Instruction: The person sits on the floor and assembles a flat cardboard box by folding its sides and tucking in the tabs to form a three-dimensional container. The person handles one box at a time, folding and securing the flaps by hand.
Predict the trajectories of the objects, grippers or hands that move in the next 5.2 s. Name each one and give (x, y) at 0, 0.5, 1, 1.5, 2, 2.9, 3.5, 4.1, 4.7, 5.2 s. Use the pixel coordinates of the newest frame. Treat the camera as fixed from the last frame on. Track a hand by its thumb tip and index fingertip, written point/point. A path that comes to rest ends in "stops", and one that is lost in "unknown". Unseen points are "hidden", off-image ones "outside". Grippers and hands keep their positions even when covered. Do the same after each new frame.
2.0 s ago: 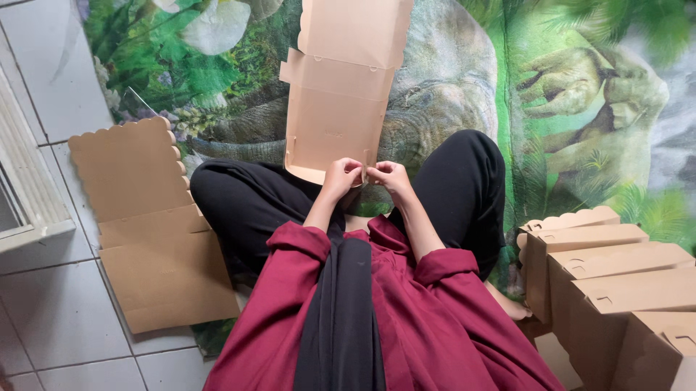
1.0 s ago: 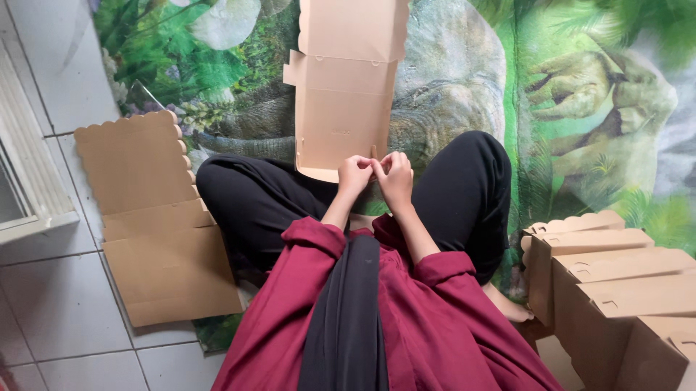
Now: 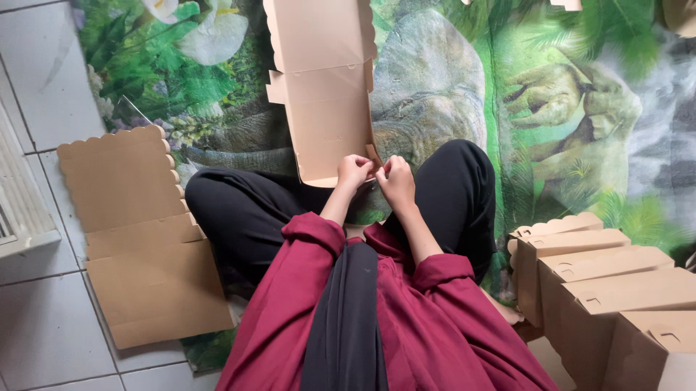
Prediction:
brown cardboard box with scalloped lid: (326, 92) (319, 89) (313, 89) (312, 94) (308, 106) (308, 86) (317, 86) (319, 81) (324, 79) (314, 84)
left hand: (373, 162)/(370, 161) (349, 157)/(350, 149) (216, 189)/(219, 184) (219, 187)/(222, 184) (219, 193)/(222, 191) (281, 147)/(281, 122) (284, 150)/(279, 129) (278, 144)/(274, 130) (277, 121)/(278, 121) (278, 124)/(269, 120)
right hand: (381, 171)/(387, 172) (375, 164)/(381, 163) (364, 168)/(379, 173) (359, 172)/(377, 179) (352, 174)/(380, 184) (266, 93)/(257, 88) (278, 85)/(277, 77) (281, 114)/(285, 112) (286, 105)/(291, 100) (367, 84)/(370, 80)

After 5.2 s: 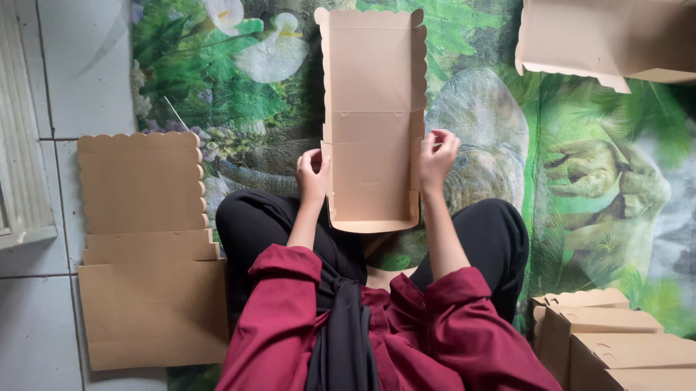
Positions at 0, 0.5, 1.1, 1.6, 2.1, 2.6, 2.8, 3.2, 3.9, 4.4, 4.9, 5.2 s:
left hand: (328, 158)/(318, 151) (428, 224)/(411, 183) (371, 177)/(369, 166) (327, 158)/(325, 158) (321, 160)/(316, 159) (325, 149)/(319, 142) (324, 127)/(323, 127) (317, 123)/(318, 120) stops
right hand: (431, 136)/(435, 133) (414, 149)/(423, 153) (437, 132)/(444, 131) (328, 124)/(334, 118) (342, 132)/(343, 123) (344, 132)/(345, 127) (329, 137)/(335, 124) (336, 140)/(327, 126) (331, 145)/(323, 124) (346, 147)/(323, 121) (337, 135)/(321, 125) (345, 146)/(322, 127)

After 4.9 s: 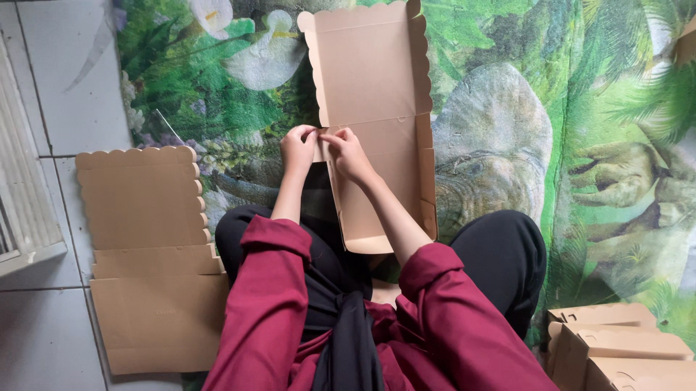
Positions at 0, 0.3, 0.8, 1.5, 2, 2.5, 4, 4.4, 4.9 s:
left hand: (315, 132)/(316, 129) (317, 131)/(316, 130) (318, 131)/(317, 130) (320, 139)/(313, 132) (413, 122)/(420, 101) (424, 114)/(423, 114) (416, 113)/(419, 112) (295, 128)/(295, 122) (330, 186)/(313, 184)
right hand: (337, 148)/(319, 138) (346, 159)/(321, 139) (337, 155)/(321, 139) (445, 129)/(448, 121) (434, 126)/(427, 128) (430, 126)/(425, 125) (415, 134)/(418, 123) (434, 129)/(444, 121) (293, 168)/(313, 144)

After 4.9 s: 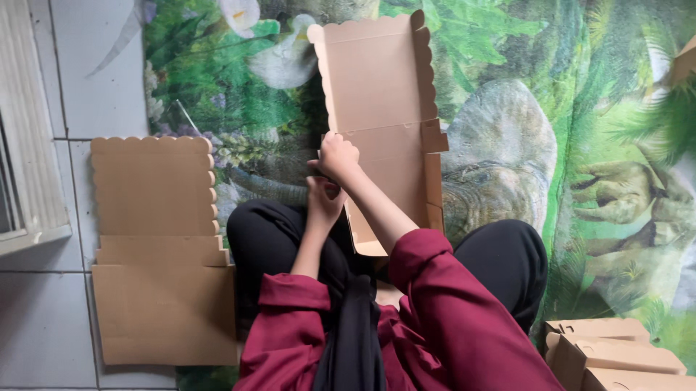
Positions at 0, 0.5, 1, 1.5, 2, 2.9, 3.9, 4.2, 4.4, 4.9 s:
brown cardboard box with scalloped lid: (383, 137) (386, 138) (392, 153) (396, 152) (396, 151) (396, 151) (395, 158) (398, 154) stops
left hand: (345, 184)/(327, 182) (329, 181)/(327, 180) (334, 179)/(331, 176) (338, 171)/(338, 176) (343, 175)/(342, 178) (340, 175)/(337, 181) (343, 180)/(337, 185) (341, 178)/(338, 184) (347, 180)/(341, 188) (344, 174)/(338, 176)
right hand: (309, 165)/(330, 144) (351, 156)/(349, 144) (348, 179)/(347, 177) (345, 182)/(348, 175) (353, 183)/(350, 169) (345, 179)/(350, 174) (344, 183)/(347, 177) (350, 176)/(353, 175) stops

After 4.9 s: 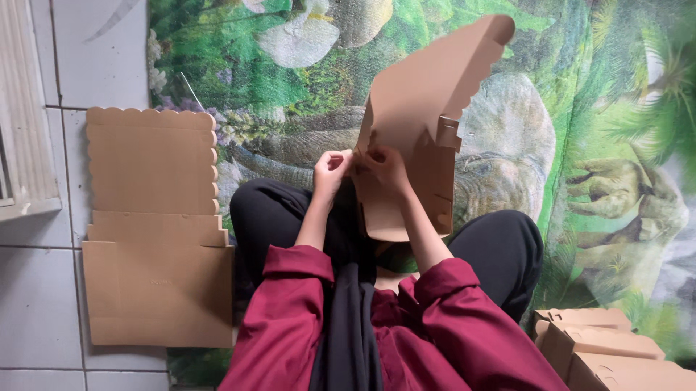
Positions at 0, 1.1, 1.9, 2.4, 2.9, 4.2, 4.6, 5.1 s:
brown cardboard box with scalloped lid: (411, 137) (398, 148) (390, 139) (406, 149) (403, 139) (398, 146) (388, 146) (397, 142)
left hand: (352, 155)/(346, 157) (344, 168)/(338, 174) (341, 177)/(334, 180) (351, 168)/(343, 167) (355, 162)/(344, 164) (344, 160)/(343, 163) (337, 161)/(334, 164) (346, 152)/(339, 160)
right hand: (361, 156)/(362, 152) (350, 173)/(351, 167) (345, 174)/(349, 173) (358, 162)/(361, 160) (356, 160)/(358, 160) (408, 172)/(410, 163) (422, 202)/(439, 184) (436, 198)/(444, 183)

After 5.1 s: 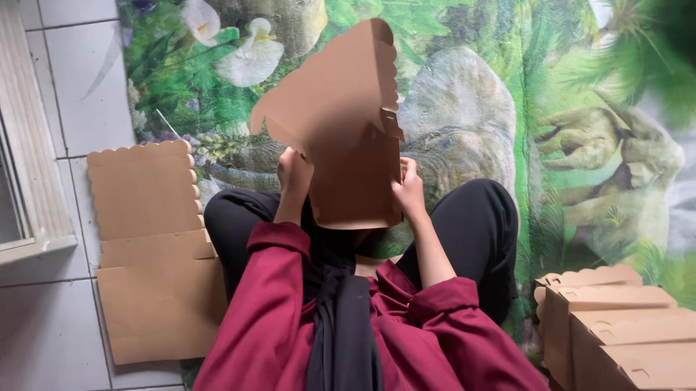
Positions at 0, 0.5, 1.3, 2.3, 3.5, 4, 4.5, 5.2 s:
brown cardboard box with scalloped lid: (346, 133) (358, 129) (350, 128) (350, 134) (346, 153) stops
left hand: (303, 151)/(299, 159) (325, 161)/(312, 154) (393, 135)/(385, 134) (381, 142)/(379, 137) (390, 173)/(390, 168) stops
right hand: (392, 177)/(398, 162) (405, 123)/(408, 118) (394, 164)/(397, 145) (403, 164)/(401, 169) (392, 162)/(394, 164) (390, 161)/(393, 164) (395, 160)/(403, 160) (395, 162)/(396, 159)

